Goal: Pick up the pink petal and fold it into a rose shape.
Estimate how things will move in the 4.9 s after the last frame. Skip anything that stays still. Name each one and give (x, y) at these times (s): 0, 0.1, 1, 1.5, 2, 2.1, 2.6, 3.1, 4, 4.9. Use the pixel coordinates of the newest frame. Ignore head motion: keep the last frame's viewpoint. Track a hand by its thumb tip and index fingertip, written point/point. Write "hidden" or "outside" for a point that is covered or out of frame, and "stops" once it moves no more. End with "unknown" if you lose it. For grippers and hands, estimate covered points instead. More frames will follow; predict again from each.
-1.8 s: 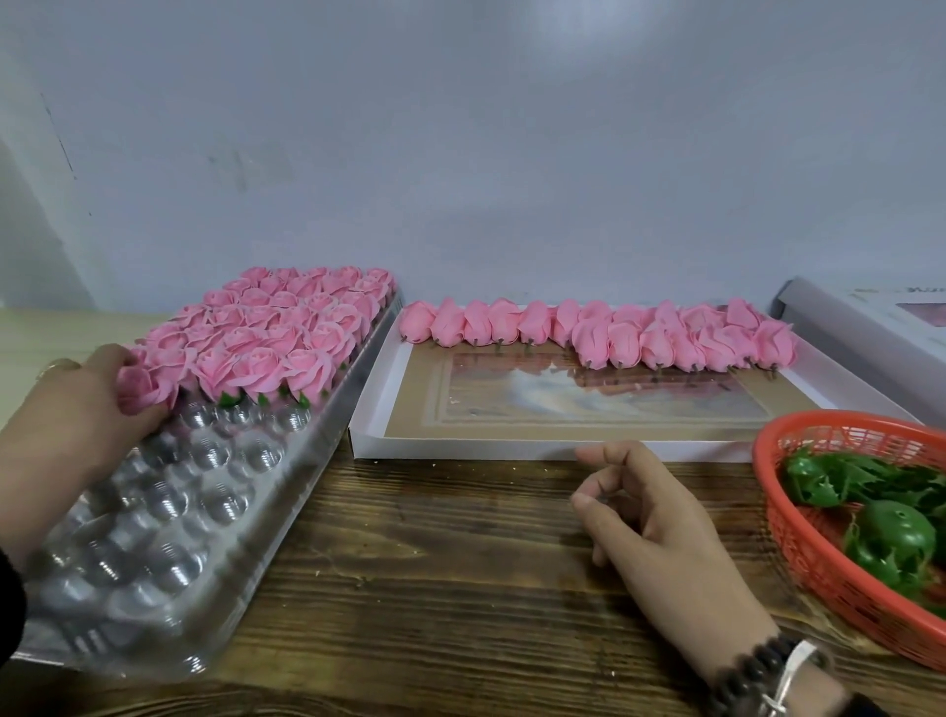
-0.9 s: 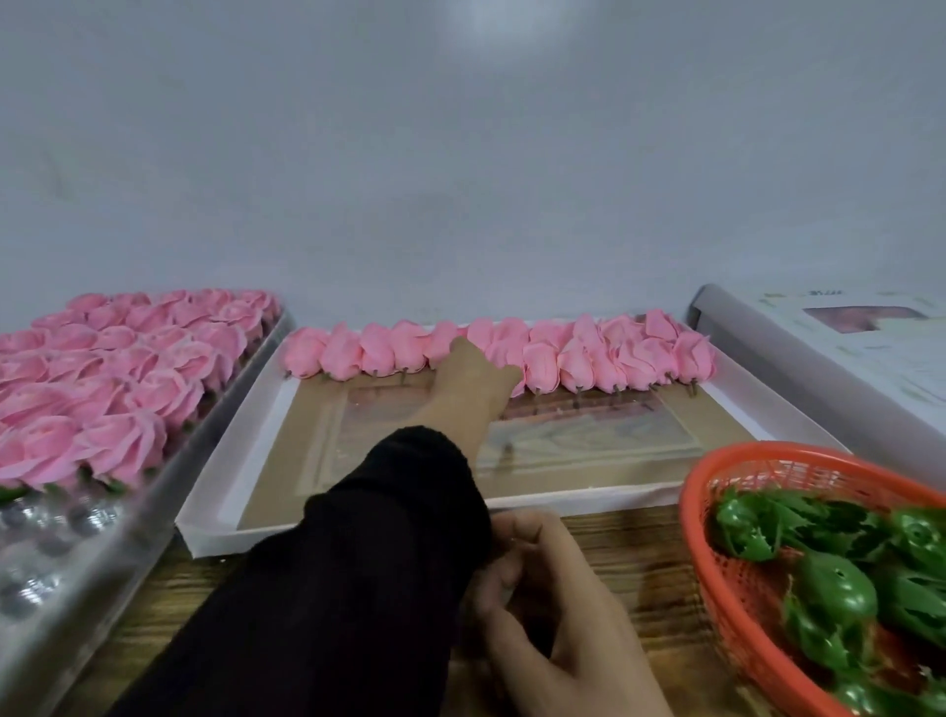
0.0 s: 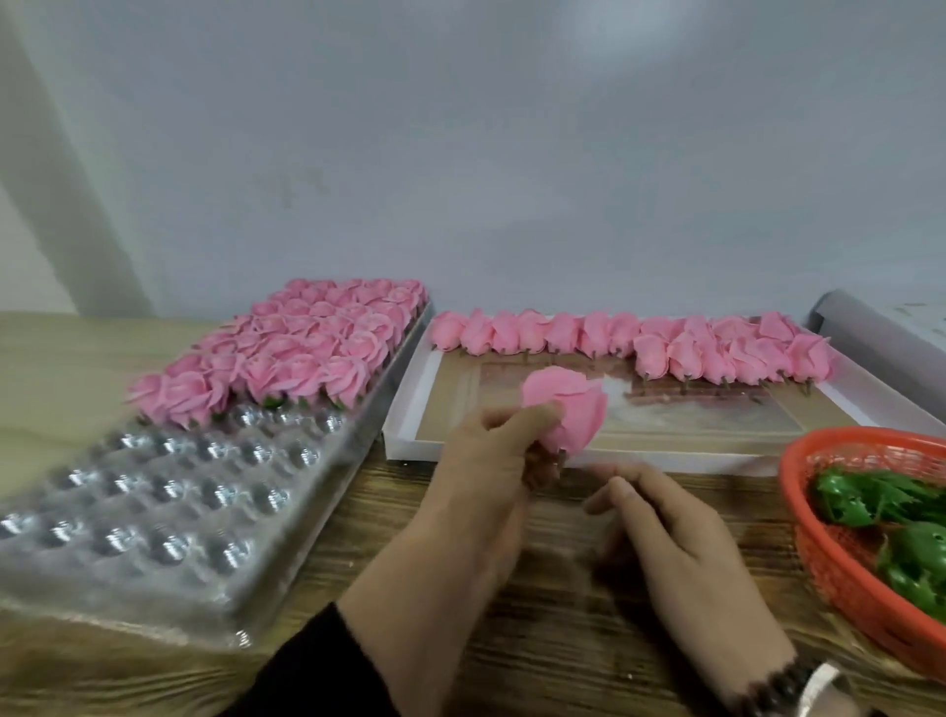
pink rose bud: (565, 409) (555, 439) (618, 510) (602, 532) (509, 475) (501, 482) (541, 504) (521, 481) (579, 523) (528, 494)
left hand: (562, 408)/(551, 417) (554, 438)/(534, 443) (622, 521)/(610, 503) (635, 561)/(579, 427) (592, 492)/(571, 468) (587, 483)/(560, 462) (600, 472)/(612, 481) (580, 466)/(541, 437) (630, 553)/(592, 506) (598, 466)/(602, 491)
right hand: (601, 484)/(578, 494) (600, 488)/(568, 504) (592, 502)/(587, 465) (575, 546)/(567, 528) (605, 516)/(606, 481) (566, 543)/(575, 502) (536, 539)/(549, 542) (570, 511)/(566, 549) (586, 508)/(592, 509) (535, 545)/(553, 512)

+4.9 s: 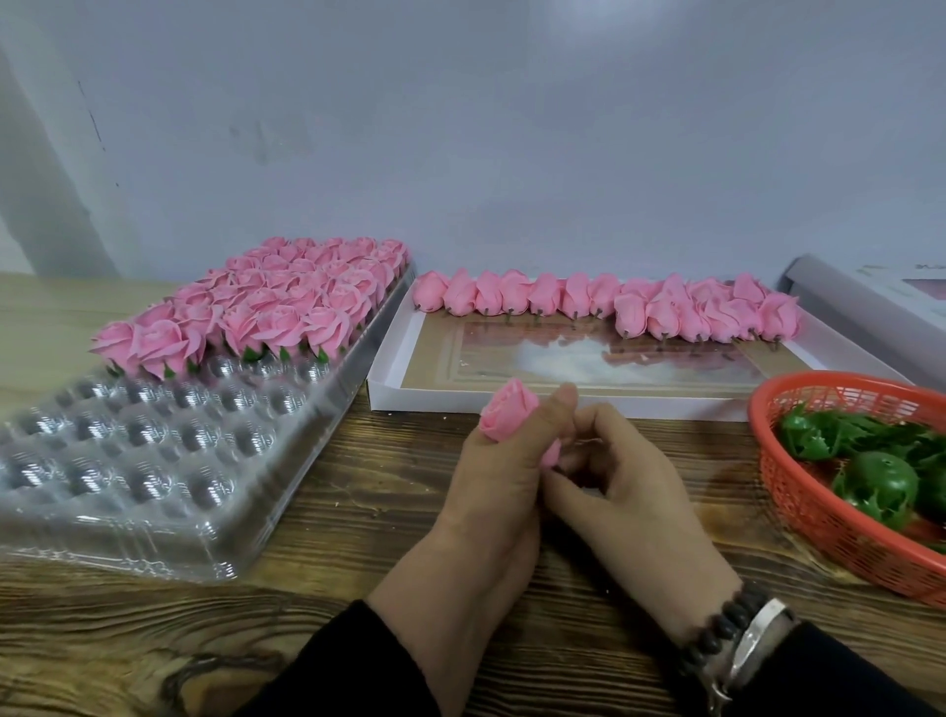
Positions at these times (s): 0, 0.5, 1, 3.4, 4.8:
pink rose bud: (516, 418) (528, 419) (557, 458) (580, 453) (591, 426)
green plastic calyx bunch: (878, 486) (878, 486) (878, 486) (612, 343) (527, 425)
left hand: (582, 394)/(586, 420) (574, 421)/(563, 441) (587, 500)/(536, 342) (625, 385)/(598, 390) (557, 460)/(551, 413)
right hand: (521, 473)/(539, 441) (558, 439)/(557, 402) (533, 483)/(526, 430) (566, 451)/(583, 450) (590, 430)/(602, 413)

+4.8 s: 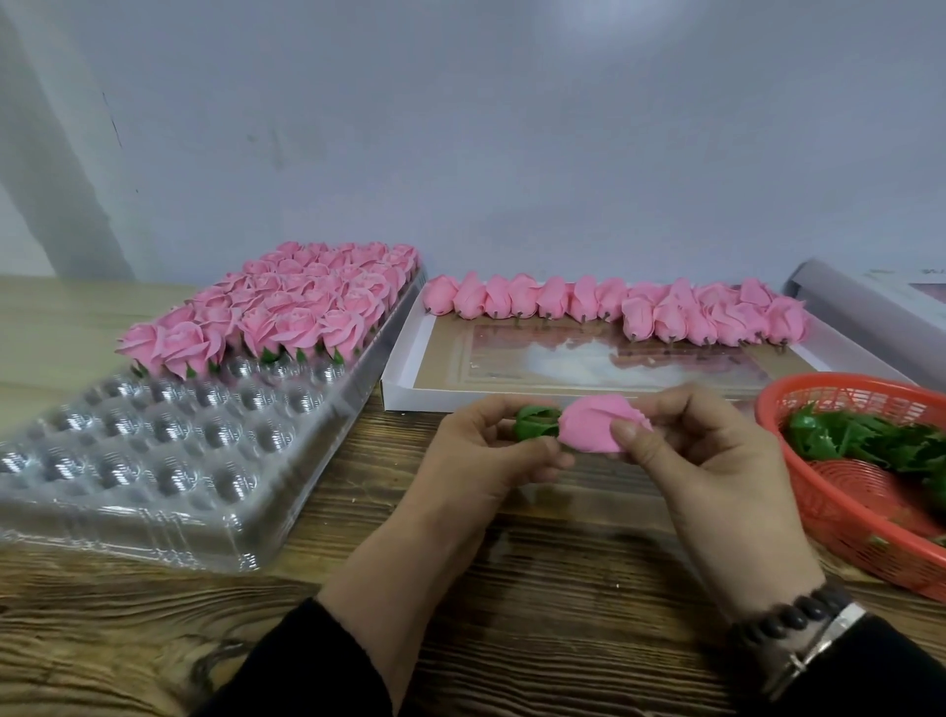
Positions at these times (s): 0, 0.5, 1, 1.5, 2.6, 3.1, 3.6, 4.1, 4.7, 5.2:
green plastic calyx bunch: (538, 424) (539, 422) (548, 425) (547, 427) (563, 427) (545, 427) (560, 420) (541, 419) (548, 424) (561, 425)
left hand: (568, 458)/(562, 413) (550, 436)/(570, 408) (581, 457)/(599, 412) (601, 460)/(608, 411) (581, 466)/(580, 378) (577, 459)/(606, 412) (581, 451)/(610, 396) (524, 412)/(563, 404) (546, 427)/(576, 399) (590, 468)/(600, 395)
right hand: (600, 429)/(612, 412) (605, 424)/(620, 422) (596, 432)/(610, 433) (591, 428)/(601, 424) (606, 417)/(624, 421) (590, 429)/(604, 420) (605, 416)/(623, 422) (613, 416)/(629, 418) (590, 424)/(606, 427) (595, 425)/(605, 424)

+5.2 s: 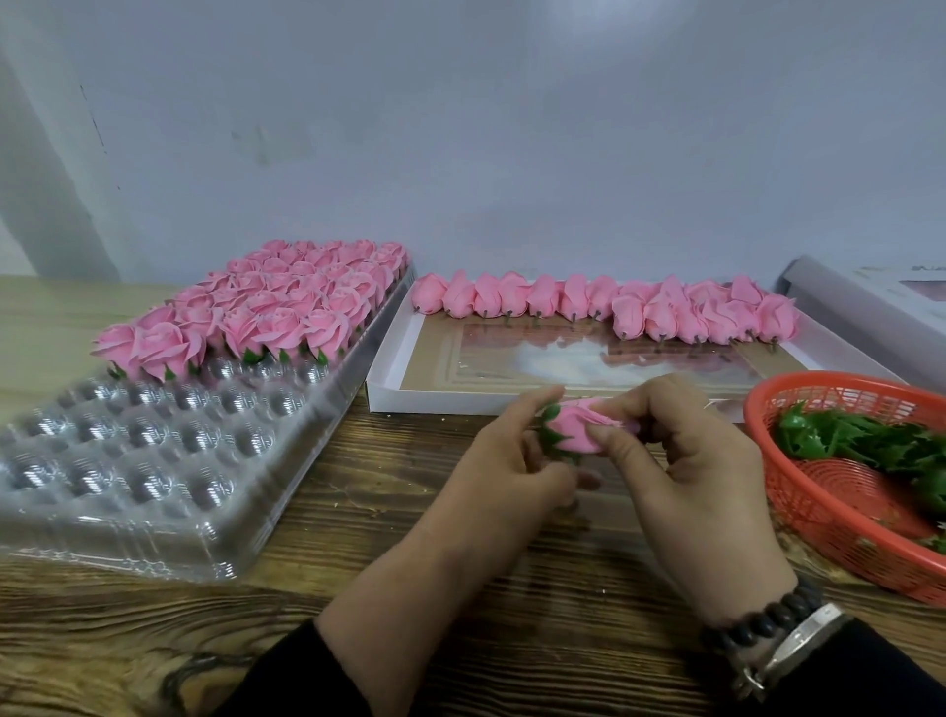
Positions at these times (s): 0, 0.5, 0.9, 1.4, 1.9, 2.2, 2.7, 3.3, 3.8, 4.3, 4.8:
pink rose bud: (581, 426) (553, 462) (479, 417) (505, 424) (504, 424) (505, 417) (546, 445) (568, 448) (548, 469) (559, 457) (556, 463)
green plastic calyx bunch: (547, 427) (551, 414) (523, 452) (542, 458) (543, 454) (582, 420) (571, 417) (559, 414) (556, 411) (558, 412) hidden
left hand: (576, 471)/(587, 396) (565, 467)/(585, 461) (547, 387)/(558, 407) (568, 400)/(592, 420) (584, 405)/(597, 420) (589, 416)/(586, 438) (571, 455)/(555, 344) (598, 488)/(567, 426) (579, 491)/(590, 485) (594, 488)/(582, 459) (596, 492)/(601, 488)
right hand: (582, 427)/(589, 427) (527, 468)/(515, 460) (503, 485)/(536, 426) (506, 484)/(512, 460) (509, 479)/(514, 459) (509, 478)/(510, 473) (525, 475)/(510, 409) (554, 448)/(566, 434) (528, 472)/(514, 457) (530, 470)/(527, 463) (528, 478)/(510, 461)

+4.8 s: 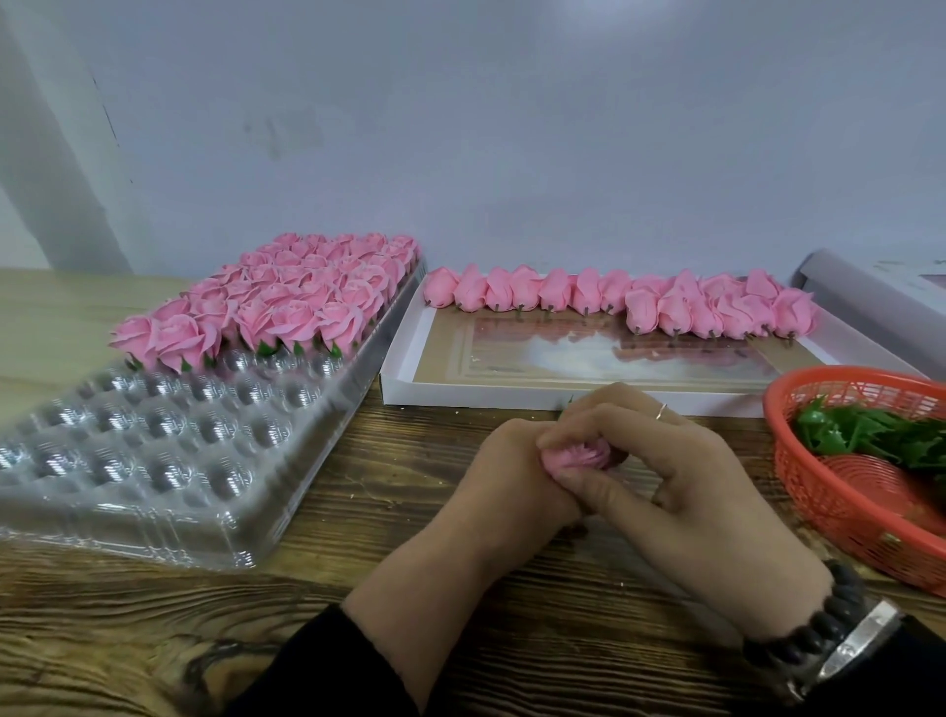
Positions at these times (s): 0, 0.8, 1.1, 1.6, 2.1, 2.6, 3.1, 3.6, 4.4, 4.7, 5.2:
pink rose bud: (575, 455) (558, 439) (550, 435) (583, 452) (555, 442) (562, 441) (563, 450) (557, 439) (546, 421) (596, 433) (551, 428)
left hand: (614, 486)/(620, 481) (586, 453)/(604, 461) (595, 463)/(593, 468) (575, 454)/(604, 468) (590, 446)/(596, 456) (577, 428)/(599, 451) (586, 463)/(605, 493) (585, 424)/(606, 455) (577, 430)/(578, 459) (610, 446)/(629, 432) (605, 444)/(603, 462)
right hand: (549, 470)/(530, 452) (491, 449)/(489, 418) (502, 499)/(504, 370) (529, 424)/(496, 415) (499, 464)/(488, 400) (532, 413)/(509, 364) (497, 444)/(459, 419) (538, 393)/(502, 404) (513, 447)/(520, 363) (527, 398)/(503, 397) (517, 473)/(514, 383)

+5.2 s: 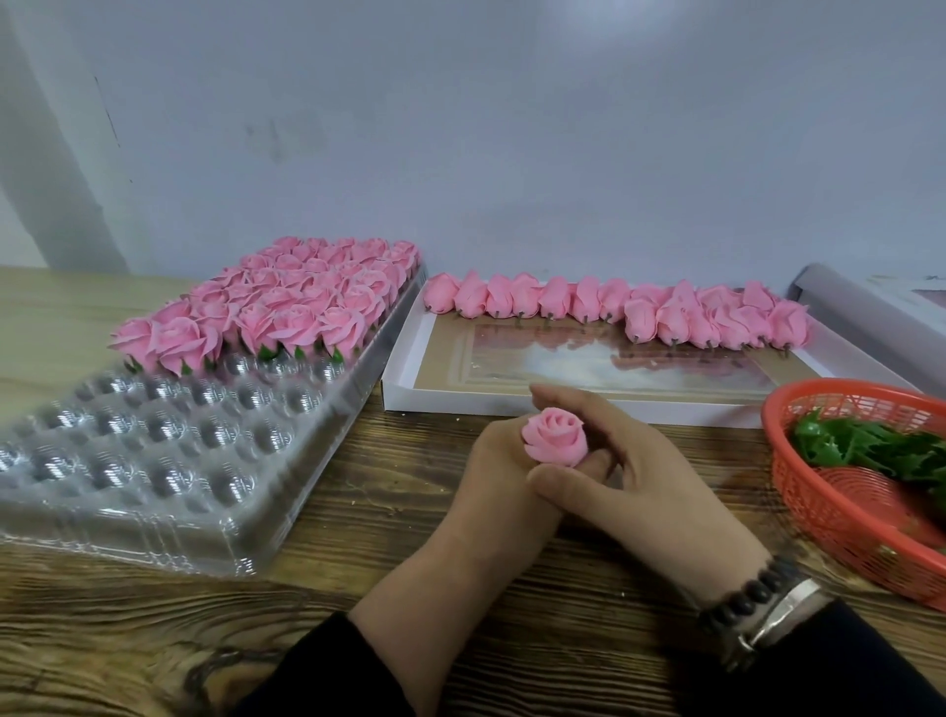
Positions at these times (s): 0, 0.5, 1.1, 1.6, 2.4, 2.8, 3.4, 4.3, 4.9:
pink rose bud: (554, 438) (599, 448) (578, 448) (606, 451) (528, 421) (532, 438) (550, 454) (566, 436) (528, 427)
left hand: (607, 454)/(605, 472) (602, 440)/(627, 466) (610, 461)/(627, 474) (610, 434)/(620, 441) (581, 435)/(585, 420) (571, 467)/(577, 437) (570, 499)/(568, 381) (575, 461)/(580, 406) (558, 439)/(556, 417)
right hand: (521, 482)/(518, 392) (543, 414)/(504, 417) (519, 461)/(509, 392) (534, 418)/(504, 414) (522, 447)/(542, 375) (528, 462)/(506, 397) (533, 476)/(525, 448) (542, 452)/(564, 375) (644, 383)/(597, 357)

